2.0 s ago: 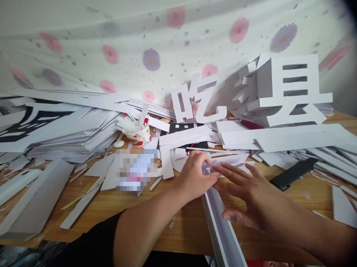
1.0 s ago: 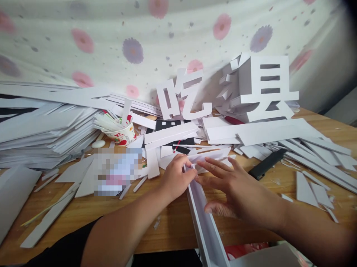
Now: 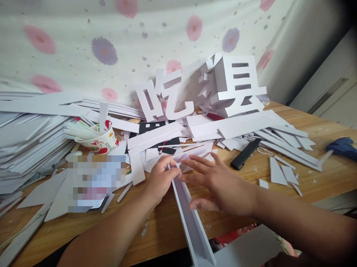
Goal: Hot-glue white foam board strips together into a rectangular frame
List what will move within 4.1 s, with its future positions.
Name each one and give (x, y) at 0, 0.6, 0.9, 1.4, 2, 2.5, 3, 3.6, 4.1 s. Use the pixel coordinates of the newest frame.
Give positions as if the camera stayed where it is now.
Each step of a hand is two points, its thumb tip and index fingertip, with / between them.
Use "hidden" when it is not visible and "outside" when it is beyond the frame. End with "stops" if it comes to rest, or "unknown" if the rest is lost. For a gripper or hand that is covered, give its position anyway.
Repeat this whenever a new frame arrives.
white foam board frame: (189, 214) (197, 218) (198, 216) (192, 219) (196, 189) (198, 191) (196, 190) (187, 188) (188, 185)
left hand: (178, 168)/(175, 169) (177, 167)/(181, 173) (179, 167)/(185, 163) (158, 155)/(189, 151) (156, 178)/(192, 157) (162, 179)/(193, 164) (160, 181)/(193, 174) (170, 190)/(198, 174) (180, 194)/(200, 172)
right hand: (189, 211)/(179, 178) (188, 186)/(199, 196) (196, 183)/(202, 193) (198, 202)/(212, 221) (202, 180)/(213, 195) (204, 182)/(219, 199) (197, 186)/(199, 191) (192, 181)/(204, 193) (193, 179)/(206, 187)

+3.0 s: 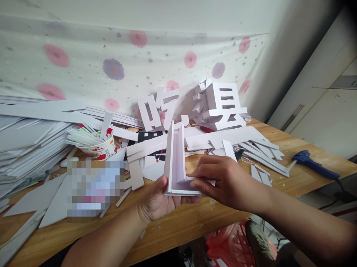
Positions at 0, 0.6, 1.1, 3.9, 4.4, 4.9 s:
white foam board frame: (192, 185) (185, 184) (186, 182) (178, 160) (180, 163) (169, 169)
left hand: (166, 177)/(190, 174) (174, 184)/(194, 174) (181, 187)/(195, 173) (143, 167)/(163, 147) (155, 155)/(166, 158) (155, 167)/(169, 160)

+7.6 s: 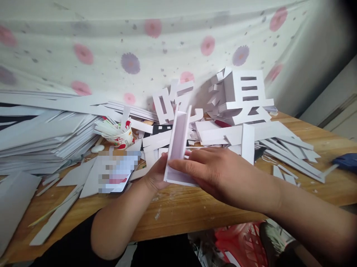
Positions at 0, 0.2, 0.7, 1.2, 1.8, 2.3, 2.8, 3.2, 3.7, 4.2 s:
white foam board frame: (187, 172) (183, 169) (187, 167) (191, 171) (201, 183) (189, 204) (193, 166) (187, 158) (200, 138) (233, 102)
left hand: (166, 152)/(192, 156) (165, 149)/(190, 155) (168, 153)/(193, 158) (169, 152)/(190, 161) (161, 151)/(185, 156) (174, 149)/(189, 162) (188, 152)/(193, 152) (180, 148)/(186, 148) (194, 167)/(192, 181) (269, 203)/(253, 188)
right hand: (192, 172)/(169, 162) (186, 172)/(172, 167) (187, 171)/(181, 172) (189, 176)/(178, 162) (236, 158)/(230, 154) (260, 178)/(246, 171) (248, 161)/(248, 161) (246, 150)/(241, 147) (262, 143)/(266, 140) outside/(345, 134)

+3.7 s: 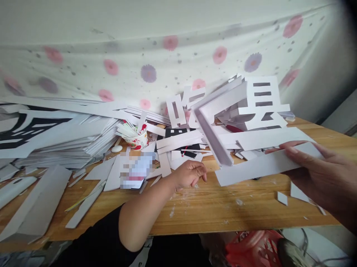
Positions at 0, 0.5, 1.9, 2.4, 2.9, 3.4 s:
white foam board frame: (215, 141) (251, 107) (210, 197) (208, 192) (207, 184) (214, 189)
white foam board strip: (271, 138) (271, 138) (271, 138) (271, 138) (259, 140) (262, 136)
left hand: (210, 168)/(207, 182) (291, 204)/(273, 192) (207, 159)/(204, 154) (208, 157)/(201, 150) unknown
right hand: (282, 147)/(286, 144) outside (306, 240)/(276, 218) (303, 249)/(269, 218) (262, 145)/(256, 137) (274, 134)/(269, 134)

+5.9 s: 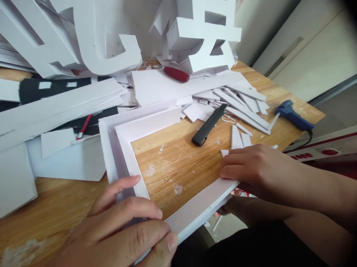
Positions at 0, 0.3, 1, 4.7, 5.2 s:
white foam board frame: (131, 178) (130, 174) (123, 172) hidden hidden
white foam board strip: (201, 208) (205, 209) (228, 214) hidden (252, 222)
left hand: (162, 235)/(172, 252) (159, 230)/(171, 249) (200, 244)/(218, 207) unknown

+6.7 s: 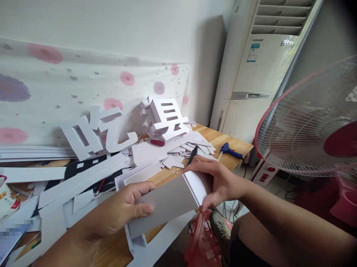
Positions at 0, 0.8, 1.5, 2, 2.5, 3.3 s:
white foam board strip: (165, 203) (141, 169) (156, 179) (161, 188) (162, 190) (160, 187)
short white foam board offcut: (198, 184) (183, 161) stops
blue hot glue gun: (230, 151) (225, 148) (222, 146) (210, 162) (210, 161) (209, 166)
left hand: (156, 205)/(166, 191) (142, 168)/(144, 160) (155, 182)/(156, 179) (161, 191)/(160, 188) stops
right hand: (200, 216)/(184, 174) (222, 148)/(225, 147) (208, 158)/(207, 153) (195, 175)/(198, 174) (196, 174)/(200, 176) (196, 179)/(202, 182)

